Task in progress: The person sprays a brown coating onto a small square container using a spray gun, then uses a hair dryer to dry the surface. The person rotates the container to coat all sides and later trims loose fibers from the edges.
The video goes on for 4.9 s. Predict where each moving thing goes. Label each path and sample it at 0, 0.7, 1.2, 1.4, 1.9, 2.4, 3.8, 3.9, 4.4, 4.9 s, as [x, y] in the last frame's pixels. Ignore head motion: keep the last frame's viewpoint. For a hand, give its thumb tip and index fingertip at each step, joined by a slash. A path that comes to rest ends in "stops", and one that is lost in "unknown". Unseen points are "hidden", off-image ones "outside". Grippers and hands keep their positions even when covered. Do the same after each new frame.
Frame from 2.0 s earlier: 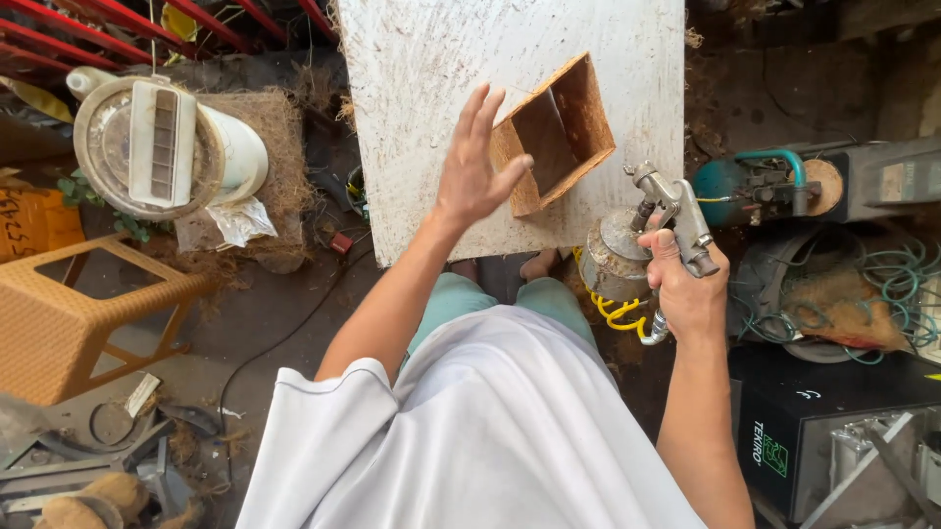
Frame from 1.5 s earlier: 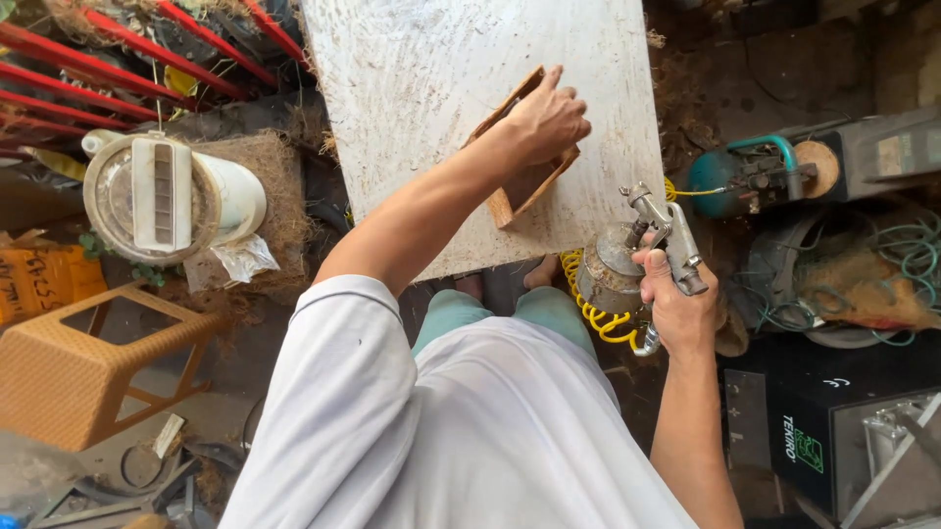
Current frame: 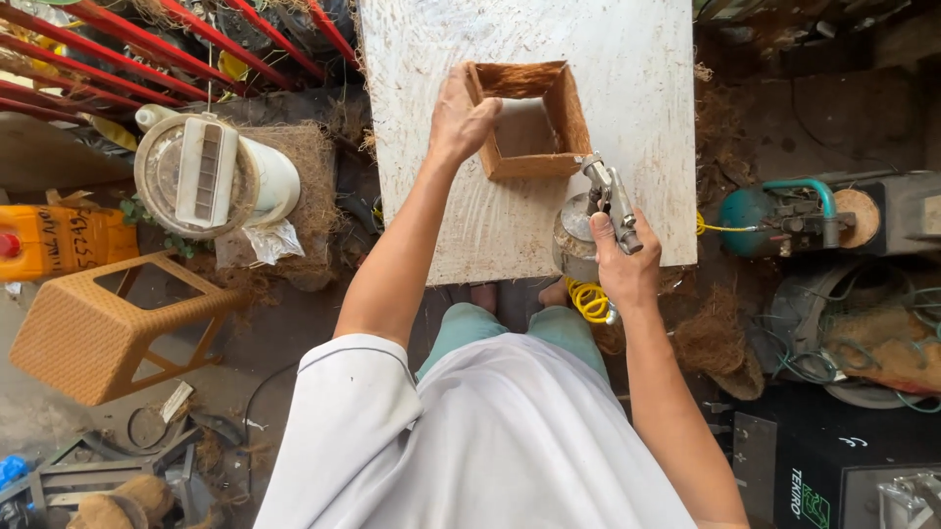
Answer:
square brown coconut-fiber container: [529, 121] [533, 126] [524, 133] [524, 132] [521, 130] [523, 130] [526, 131] [527, 133] [531, 137] [528, 184]
metal spray gun with paint cup: [598, 217] [599, 186] [577, 202] [570, 196] [567, 200] [591, 216] [640, 278] [639, 285] [647, 298] [673, 285]
left hand: [492, 104]/[475, 68] [490, 122]/[482, 96] [491, 137]/[483, 119] [490, 137]/[481, 118] [487, 128]/[477, 110] [492, 116]/[466, 85] [526, 214]/[470, 111] [525, 212]/[471, 106] [533, 217]/[476, 118] [559, 240]/[478, 201]
right hand: [596, 211]/[596, 223] [601, 177]/[598, 183] [579, 185]/[582, 202] [572, 183]/[580, 195] [561, 187]/[590, 187] [592, 212]/[596, 203] [649, 276]/[648, 267] [648, 286]/[646, 278] [656, 297]/[655, 288] [678, 280]/[671, 279]

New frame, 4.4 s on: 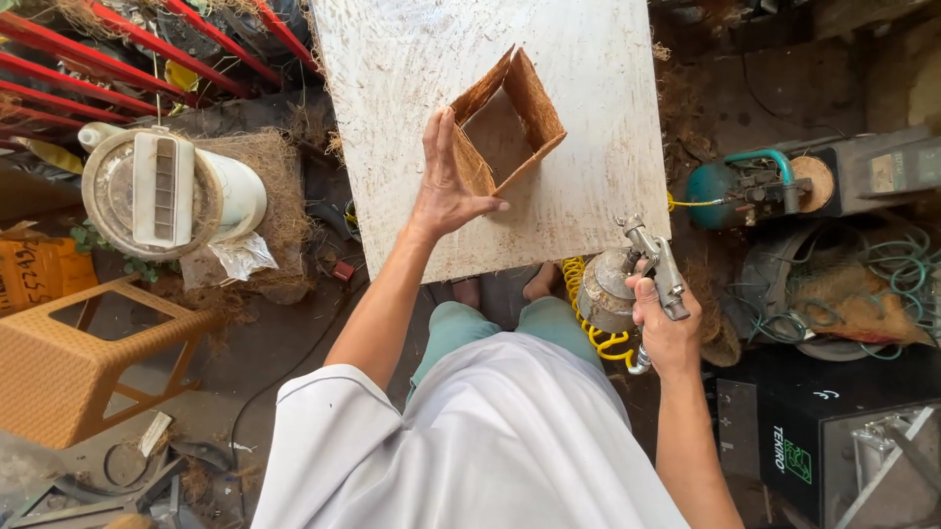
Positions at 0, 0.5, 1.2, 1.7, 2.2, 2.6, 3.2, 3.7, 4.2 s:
square brown coconut-fiber container: [504, 125] [506, 173] [489, 178] [486, 178] [485, 175] [486, 174] [489, 174] stops
metal spray gun with paint cup: [634, 276] [659, 261] [560, 286] [480, 283] [466, 266] [469, 259] [465, 268] [578, 335] [764, 294]
left hand: [514, 206]/[448, 110] [541, 227]/[457, 194] [468, 248]/[420, 197] [435, 215]/[431, 182] [436, 210]/[434, 184] [433, 209]/[431, 183] [430, 212]/[424, 182] [384, 262]/[389, 243] [544, 273]/[560, 257]
right hand: [643, 275]/[641, 266] [663, 255]/[656, 256] [561, 287]/[561, 280] [483, 276]/[482, 283] [467, 249]/[478, 259] [473, 241]/[488, 250] [472, 255]/[476, 264] [569, 355]/[596, 335] [755, 324]/[778, 299]

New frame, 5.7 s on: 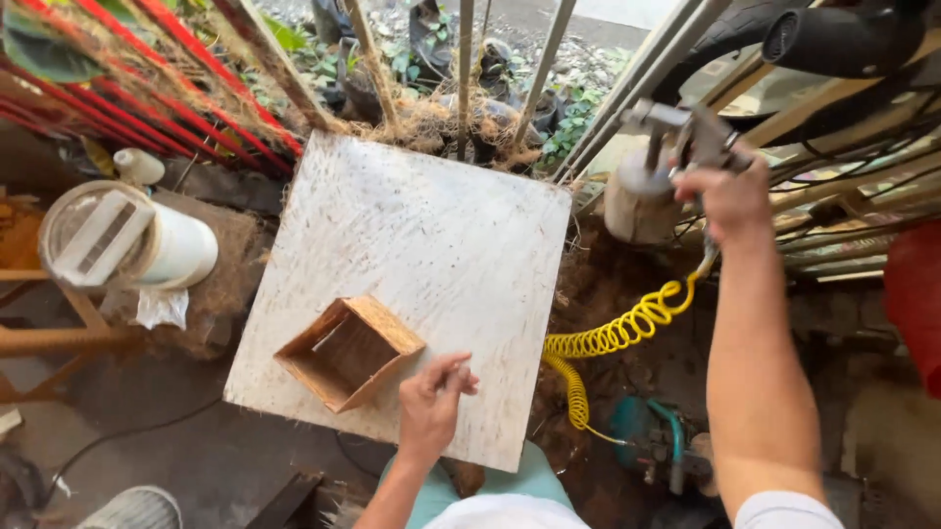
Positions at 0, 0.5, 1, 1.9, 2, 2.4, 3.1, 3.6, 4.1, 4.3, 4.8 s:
square brown coconut-fiber container: [350, 353] [350, 353] [350, 353] [350, 353] [350, 353] [358, 353] [379, 363] [394, 337] [409, 266] [410, 253] [421, 294]
metal spray gun with paint cup: [666, 165] [612, 4] [562, 19] hidden hidden hidden hidden hidden hidden hidden hidden
left hand: [463, 369]/[471, 359] [473, 382]/[466, 359] [372, 425]/[346, 408] [248, 367]/[284, 372] [248, 365]/[290, 372] [234, 363]/[295, 377] [260, 361]/[314, 370] [315, 369]/[324, 337] [349, 313]/[327, 250] [359, 315]/[333, 251] [328, 331]/[323, 275]
right hand: [675, 174]/[677, 156] outside outside [372, 294]/[391, 285] [367, 290]/[390, 296] [383, 331]/[402, 338] [420, 354]/[423, 349] [431, 346]/[433, 306] [426, 267]/[420, 228] [430, 260]/[421, 214] [459, 266]/[450, 239]

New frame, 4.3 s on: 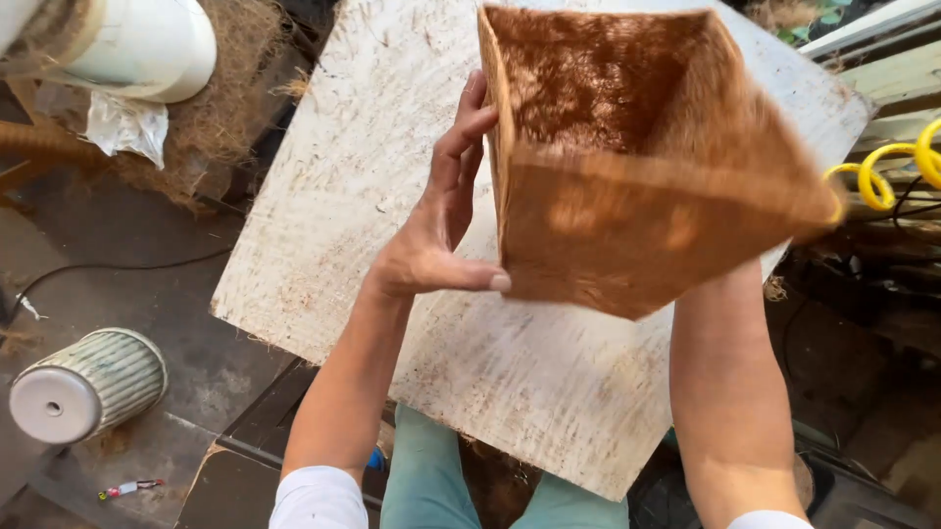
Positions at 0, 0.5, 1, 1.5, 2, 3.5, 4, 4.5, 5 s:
square brown coconut-fiber container: [625, 162] [597, 243] [601, 257] stops
left hand: [509, 284]/[489, 118] [443, 309]/[437, 164] [498, 326]/[451, 213] [495, 158]/[490, 115] [492, 218]/[451, 132] outside outside outside/[520, 460] [500, 142]/[495, 94]
right hand: [685, 194]/[674, 76] [761, 230]/[727, 155] [755, 383]/[719, 303] [721, 257]/[779, 156] [803, 317]/[841, 230] unknown

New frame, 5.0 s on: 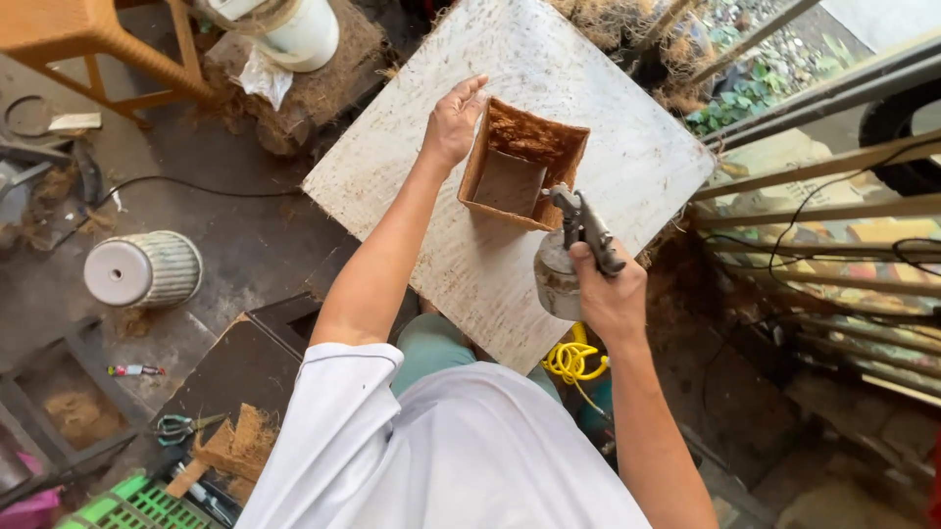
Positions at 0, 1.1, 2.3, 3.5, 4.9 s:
square brown coconut-fiber container: [522, 165] [519, 158] [506, 163] [499, 142] [521, 165]
metal spray gun with paint cup: [573, 253] [536, 244] [476, 242] [456, 227] [605, 328]
left hand: [482, 95]/[486, 78] [473, 69]/[495, 92] [459, 111]/[470, 87] [445, 116]/[456, 88] [478, 196]/[458, 171]
right hand: [575, 243]/[581, 262] [526, 236]/[544, 265] [471, 229]/[510, 265] [460, 218]/[454, 238] [632, 315]/[602, 322]

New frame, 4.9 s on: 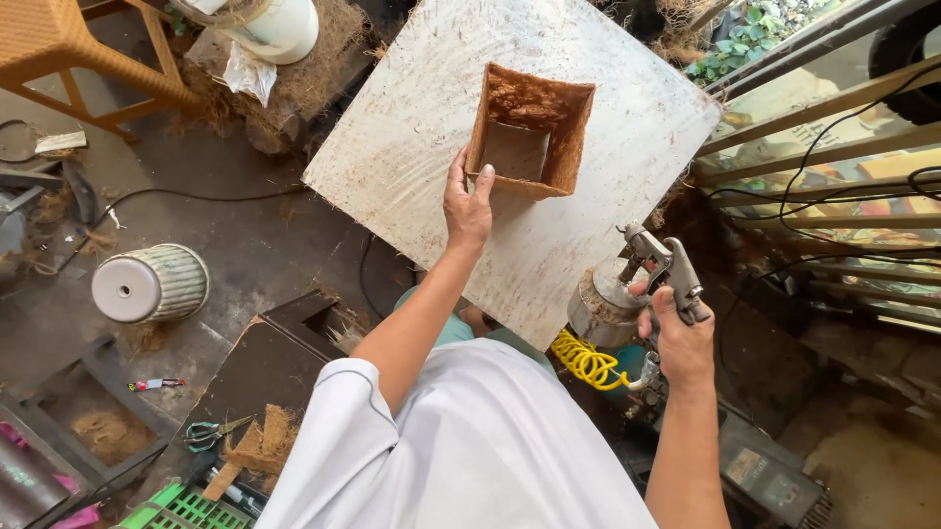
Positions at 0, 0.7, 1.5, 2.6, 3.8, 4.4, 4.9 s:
square brown coconut-fiber container: [529, 132] [527, 132] [523, 125] [478, 121] [465, 116] stops
metal spray gun with paint cup: [637, 287] [631, 282] [582, 245] [531, 262] [411, 210] [408, 186] [393, 179]
left hand: [488, 169]/[464, 146] [470, 97]/[472, 93] [492, 90]/[495, 56] [410, 119]/[419, 113] [393, 137]/[397, 117] stops
right hand: [665, 270]/[631, 281] [654, 273]/[627, 285] [600, 245]/[589, 237] [536, 261]/[523, 269] [412, 204]/[406, 216] [417, 174]/[415, 201] [402, 167]/[399, 186]

